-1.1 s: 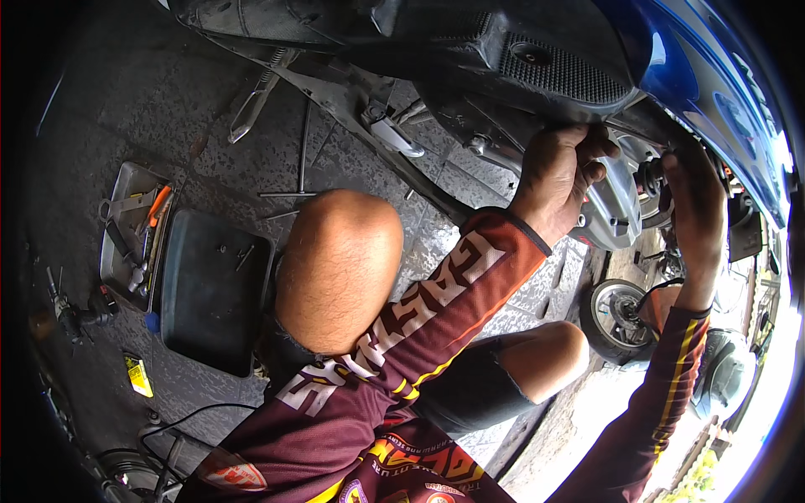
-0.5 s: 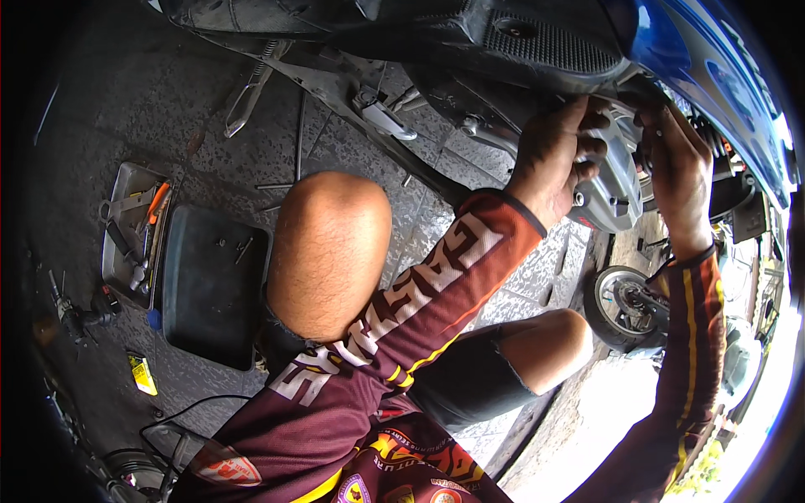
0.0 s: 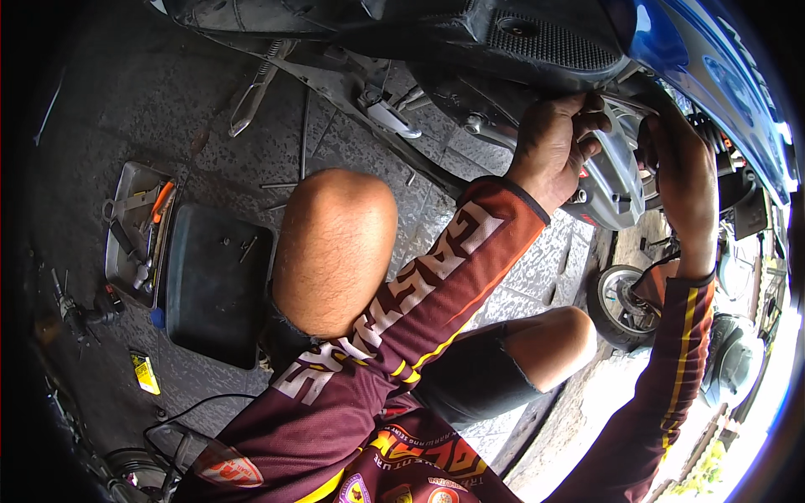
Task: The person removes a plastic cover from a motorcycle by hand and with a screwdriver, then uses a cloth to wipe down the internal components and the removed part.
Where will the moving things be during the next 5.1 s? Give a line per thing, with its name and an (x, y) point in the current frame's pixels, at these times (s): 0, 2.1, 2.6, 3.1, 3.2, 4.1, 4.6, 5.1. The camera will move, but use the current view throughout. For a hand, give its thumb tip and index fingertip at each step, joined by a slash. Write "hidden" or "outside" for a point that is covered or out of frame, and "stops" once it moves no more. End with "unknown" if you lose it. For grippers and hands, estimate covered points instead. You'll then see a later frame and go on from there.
L-shaped metal hex key: (625, 102) (624, 179) (631, 205) (622, 199) (619, 195) (603, 99) (596, 93) (599, 100)
left hand: (581, 90)/(592, 91) (480, 53)/(463, 50) (475, 43)/(455, 44) (478, 59)/(467, 54) (479, 57)/(470, 53) (489, 73)/(479, 66) stops
right hand: (652, 120)/(644, 97) (658, 204)/(655, 191) (662, 210)/(658, 199) (649, 196)/(639, 191) (646, 193)/(636, 188) (630, 104)/(630, 105) (616, 114)/(627, 96) (600, 109)/(614, 89)

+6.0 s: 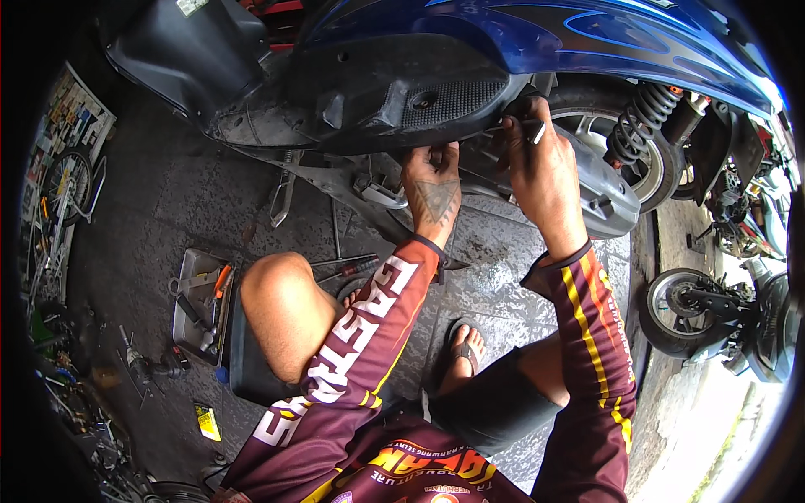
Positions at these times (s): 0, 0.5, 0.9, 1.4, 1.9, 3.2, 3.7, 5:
L-shaped metal hex key: (496, 130) (499, 123) (519, 114) (529, 116) (542, 113) (527, 117) (534, 120) (535, 138)
left hand: (456, 142)/(444, 136) (451, 141)/(444, 142) (481, 122)/(496, 125) (489, 124)/(506, 126) (497, 122)/(507, 123) (491, 130)/(502, 128) (492, 129)/(501, 124) (494, 130)/(506, 129)
right hand: (506, 130)/(519, 116) (504, 124)/(504, 117) (514, 122)/(519, 109) (555, 112)/(552, 107) (574, 98)/(580, 101) (561, 129)/(548, 120) (555, 110)/(548, 97) (540, 132)/(532, 93)

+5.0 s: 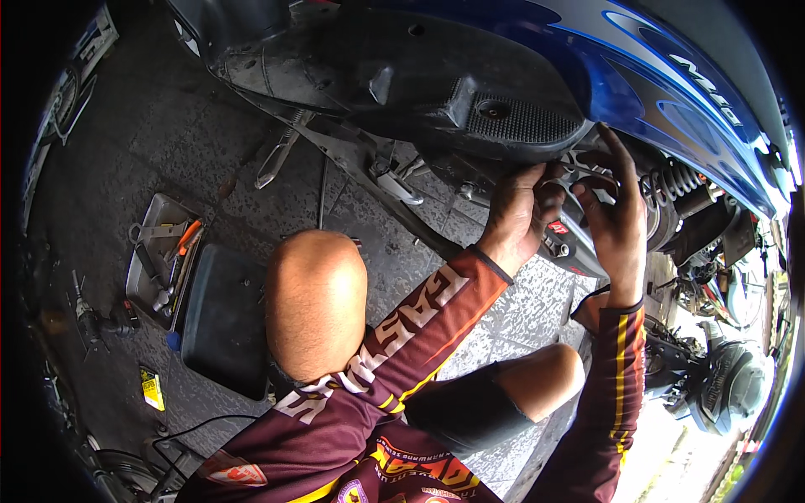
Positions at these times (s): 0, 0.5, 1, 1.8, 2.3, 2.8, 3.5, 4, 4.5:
L-shaped metal hex key: (580, 180) (590, 162) (584, 162) (591, 166) (593, 168) (593, 164) (580, 166) (594, 171) (585, 191)
left hand: (539, 157)/(550, 159) (539, 157)/(552, 157) (542, 157)/(557, 161) (546, 159)/(557, 157) (544, 159)/(556, 157) (543, 153)/(557, 154) (540, 164)/(552, 167) (486, 147)/(467, 138) (475, 132)/(464, 131)
right hand: (591, 178)/(595, 141) (611, 159)/(604, 178) (610, 165)/(610, 165) (619, 175)/(604, 158) (618, 167)/(614, 141) (619, 175)/(609, 142) (611, 161)/(602, 166) (624, 190)/(618, 177) (618, 206)/(615, 193)

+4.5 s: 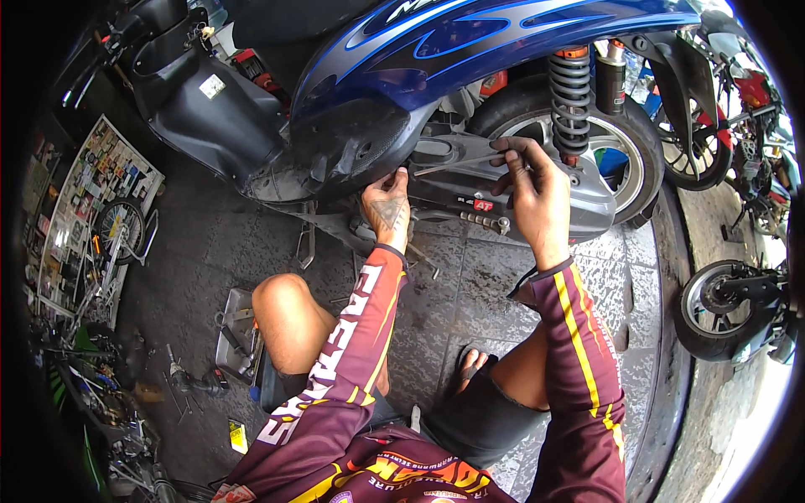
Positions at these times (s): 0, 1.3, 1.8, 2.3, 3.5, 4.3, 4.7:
L-shaped metal hex key: (462, 162) (489, 178) hidden hidden hidden (511, 142) (529, 122)
dark gray plastic air filter cover: (481, 161) (481, 161) (481, 161) (481, 161) (474, 169) (451, 200) (483, 186)
left hand: (403, 168)/(401, 171) (310, 277)/(335, 277) (247, 342)/(250, 341) (302, 350)/(305, 345) (359, 223)/(354, 196) (322, 200)/(325, 190) (338, 216)/(353, 202)
right hand: (509, 153)/(499, 145) (554, 144)/(548, 135) (618, 177)/(618, 151) (570, 204)/(587, 175) (498, 203)/(513, 144) (505, 214)/(516, 180) (537, 202)/(523, 149)

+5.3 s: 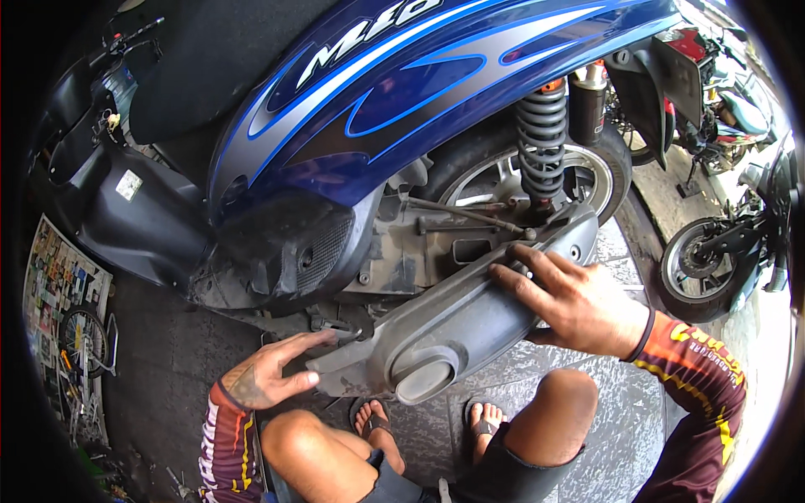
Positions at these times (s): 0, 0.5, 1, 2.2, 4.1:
dark gray plastic air filter cover: (465, 321) (500, 300) (498, 293) (536, 275) (509, 298)
left hand: (323, 389)/(334, 342) (428, 309)/(427, 267) (498, 224)/(501, 205) (366, 369)/(327, 341) (363, 380)/(353, 367)
right hand: (539, 330)/(499, 267) (609, 288)/(624, 250) (586, 281)/(588, 262) (459, 398)/(454, 387) (558, 418)/(555, 418)

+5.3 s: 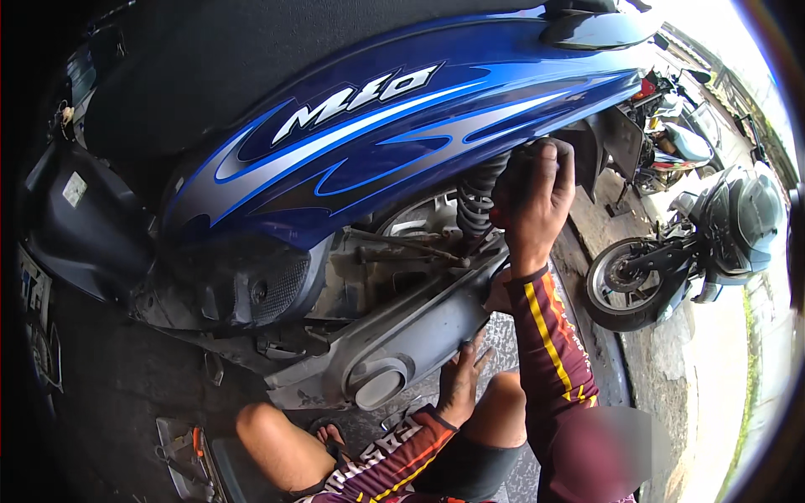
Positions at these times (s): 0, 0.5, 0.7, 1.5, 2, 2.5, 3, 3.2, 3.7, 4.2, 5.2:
dark gray plastic air filter cover: (413, 336) (401, 341) (388, 348) (396, 351) (385, 365) (376, 348) (374, 342) (368, 339) (406, 336) stops
red and black handled screwdriver: (506, 207) (512, 202) (521, 198) (499, 204) (486, 211) (469, 219) (481, 243) (468, 263) (477, 257) (460, 259) (460, 268)
left hand: (465, 345)/(475, 326) (447, 350)/(452, 332) (428, 366)/(433, 335) (430, 375)/(432, 343) (438, 378)/(438, 355) (432, 392)/(430, 370) (409, 365)/(431, 365) (408, 364)/(429, 364) (402, 380)/(407, 364) (454, 271)/(452, 246) (446, 215)/(478, 188)
right hand: (549, 144)/(531, 150) (559, 137)/(538, 149) (573, 141)/(548, 151) (506, 165)/(523, 142) (528, 163)/(497, 164) (492, 192)/(494, 170) (478, 240)/(498, 196) (467, 266)/(482, 221) (490, 239)/(517, 187) (481, 243)/(492, 192) (509, 223)/(521, 170)

